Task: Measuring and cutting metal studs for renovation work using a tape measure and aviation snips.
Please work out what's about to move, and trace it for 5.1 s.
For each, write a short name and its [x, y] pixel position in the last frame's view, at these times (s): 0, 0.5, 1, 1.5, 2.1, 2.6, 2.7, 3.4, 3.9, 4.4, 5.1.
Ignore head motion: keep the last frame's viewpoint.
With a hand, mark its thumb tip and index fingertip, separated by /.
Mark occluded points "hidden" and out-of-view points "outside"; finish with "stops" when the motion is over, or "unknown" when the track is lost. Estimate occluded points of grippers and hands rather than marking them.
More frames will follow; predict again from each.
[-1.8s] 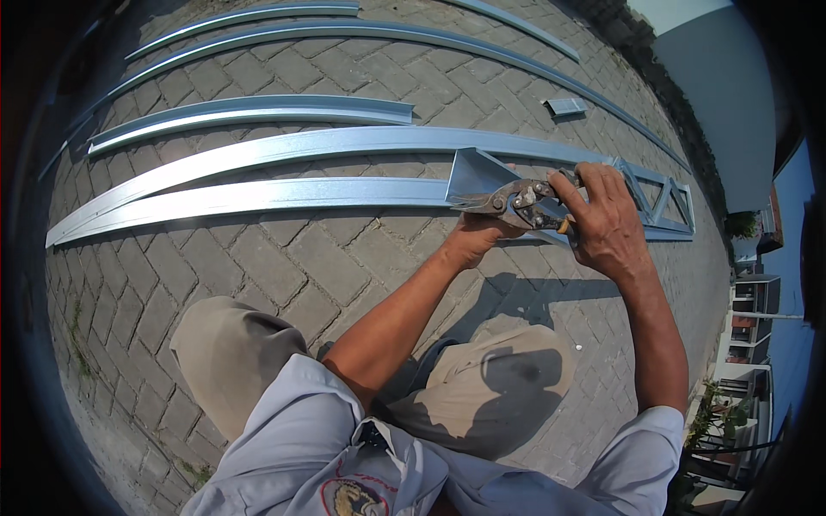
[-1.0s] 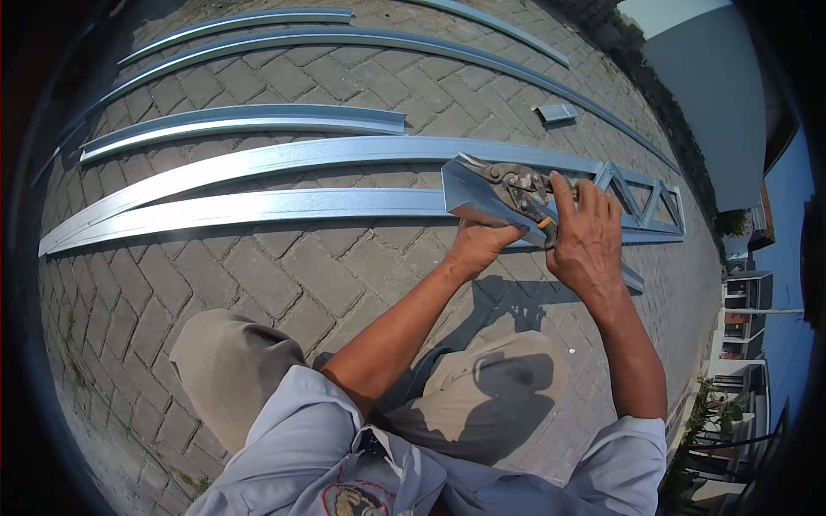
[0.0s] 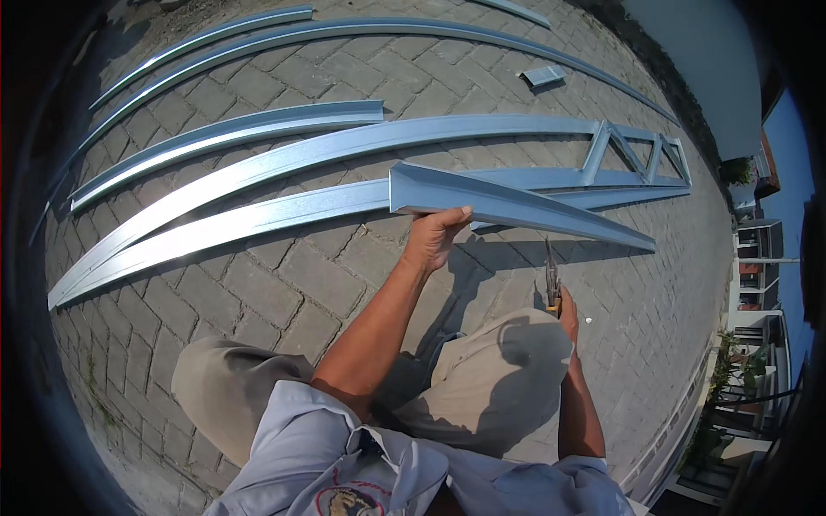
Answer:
aviation snips with yellow-black handles: [552, 284] [545, 301] [537, 317] [529, 334] [529, 334] [529, 334] [529, 334] [529, 334] hidden hidden [577, 217]
galvanized metal stud with notched end: [519, 208] [509, 245] [461, 259] [466, 265] [441, 281] [446, 286] stops
galvanized metal channel stud: [594, 199] [594, 199] [594, 199] [594, 199] [594, 199] [588, 212] [590, 214] [598, 207] [601, 191] [582, 194] [575, 199]
left hand: [465, 211]/[457, 197] [411, 252]/[412, 243] [293, 271]/[294, 262] [301, 249]/[271, 236] [368, 308]/[374, 271] [396, 294]/[382, 269] [432, 288]/[415, 264] [473, 208]/[474, 206] [516, 196]/[508, 175] [524, 213]/[518, 202] [548, 231]/[541, 219]
right hand: [538, 317]/[562, 284] [506, 336]/[530, 314] [507, 278]/[525, 242] [490, 286]/[505, 253] [467, 258]/[474, 242] [493, 234]/[500, 229] [496, 237]/[502, 231] [534, 304]/[557, 289] [489, 372]/[500, 359] [492, 386]/[503, 371] [615, 258]/[620, 204]

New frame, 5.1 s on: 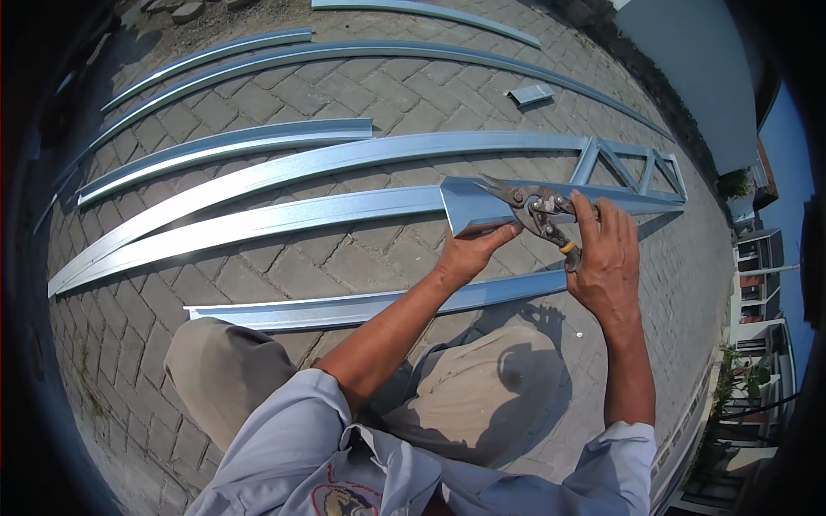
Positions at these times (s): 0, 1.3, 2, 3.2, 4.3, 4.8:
aviation snips with yellow-black handles: [539, 210] [528, 221] [537, 187] [539, 294] [503, 257] [493, 277]
galvanized metal channel stud: [549, 203] [533, 206] [528, 204] [530, 227] stops
left hand: [517, 231]/[512, 221] [511, 238]/[504, 215] [500, 228]/[493, 211] [474, 264]/[471, 266] [495, 291]/[496, 278] [490, 321]/[486, 303]
right hand: [588, 254]/[585, 197] [587, 229]/[556, 181] [580, 206]/[571, 178] [521, 320]/[519, 311] [495, 270]/[509, 249] [489, 274]/[503, 259]

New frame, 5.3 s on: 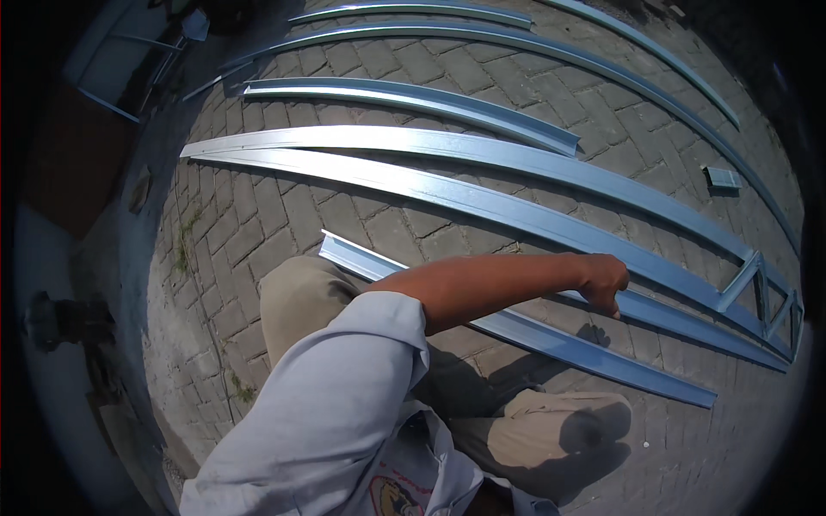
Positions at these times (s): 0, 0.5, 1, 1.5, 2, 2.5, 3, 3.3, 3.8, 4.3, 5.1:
aviation snips with yellow-black handles: [598, 374] [585, 394] [574, 411] [574, 411] [574, 411] [574, 411] [574, 411] [574, 411] [574, 411] [574, 411] hidden
shiny galvanized metal stud: [419, 99] [419, 99] [417, 102] [439, 100] [441, 174] [451, 183] [470, 175] stops
left hand: [606, 315]/[613, 286] [450, 129]/[448, 119] [427, 116]/[434, 109] [454, 112]/[448, 107] [501, 222]/[504, 215] [441, 210]/[471, 169] [460, 191]/[479, 165] [478, 198]/[496, 171] [474, 198]/[495, 169] [467, 196]/[494, 168] [416, 180]/[432, 150]
right hand: [612, 378]/[625, 372] [692, 423]/[680, 399] [627, 436]/[656, 414] [622, 462]/[654, 442] [567, 415]/[582, 367] [584, 398]/[606, 352] [583, 405]/[602, 361] outside outside outside [663, 353]/[693, 311]

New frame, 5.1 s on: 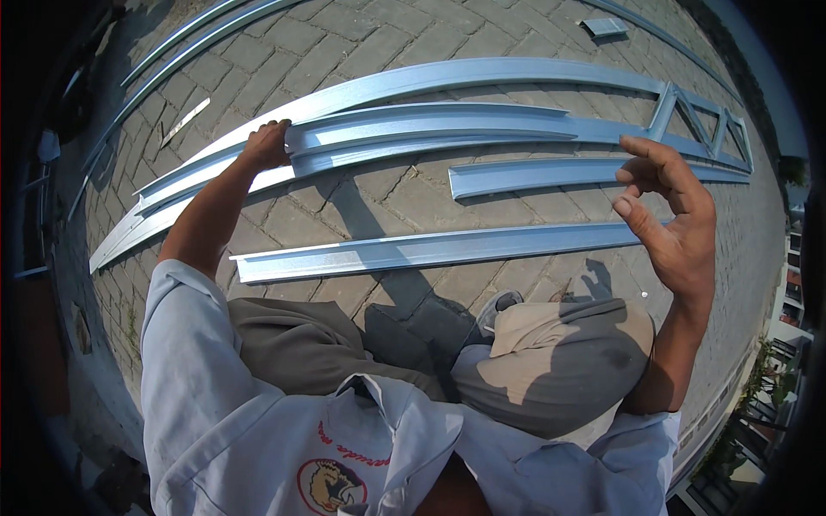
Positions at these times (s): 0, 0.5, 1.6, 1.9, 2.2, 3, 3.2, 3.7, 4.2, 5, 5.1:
shiny galvanized metal stud: [342, 129] [339, 134] [365, 138] [362, 138] stops
black and yellow tape measure: hidden hidden hidden hidden hidden hidden hidden [272, 350] [253, 282] [306, 211] [315, 228]
left hand: [288, 161]/[289, 125] [290, 159]/[289, 126] [327, 168]/[329, 124] [326, 168]/[326, 123] [326, 171]/[327, 124] [326, 165]/[330, 125] [304, 147]/[303, 117] [273, 333]/[248, 322] [256, 294]/[261, 267] [292, 199]/[316, 189] [306, 199]/[325, 190]
right hand: [615, 203]/[628, 145] [614, 199]/[623, 142] [560, 259]/[555, 194] [559, 255]/[556, 197] [561, 257]/[559, 199] [572, 263]/[566, 193] [568, 266]/[560, 191] [553, 233]/[534, 173] [453, 246]/[426, 193] [293, 207]/[310, 185] [300, 194]/[317, 205]

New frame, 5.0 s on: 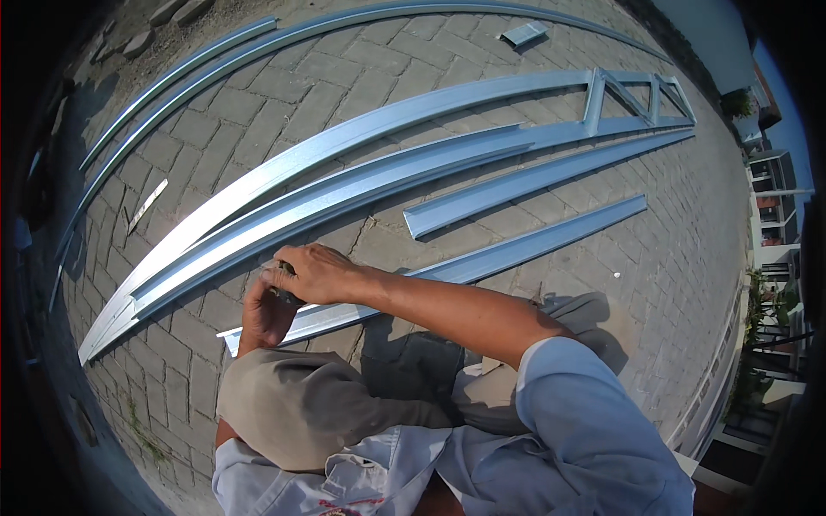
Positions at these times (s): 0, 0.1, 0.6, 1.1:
black and yellow tape measure: [284, 281] [295, 295] [311, 248] [488, 343]
left hand: [268, 272]/[287, 258] [281, 269]/[295, 258] [298, 225]/[317, 223] [303, 227]/[295, 188]
right hand: [271, 280]/[282, 255] [275, 266]/[292, 273] [297, 267]/[302, 230] [486, 368]/[469, 321]

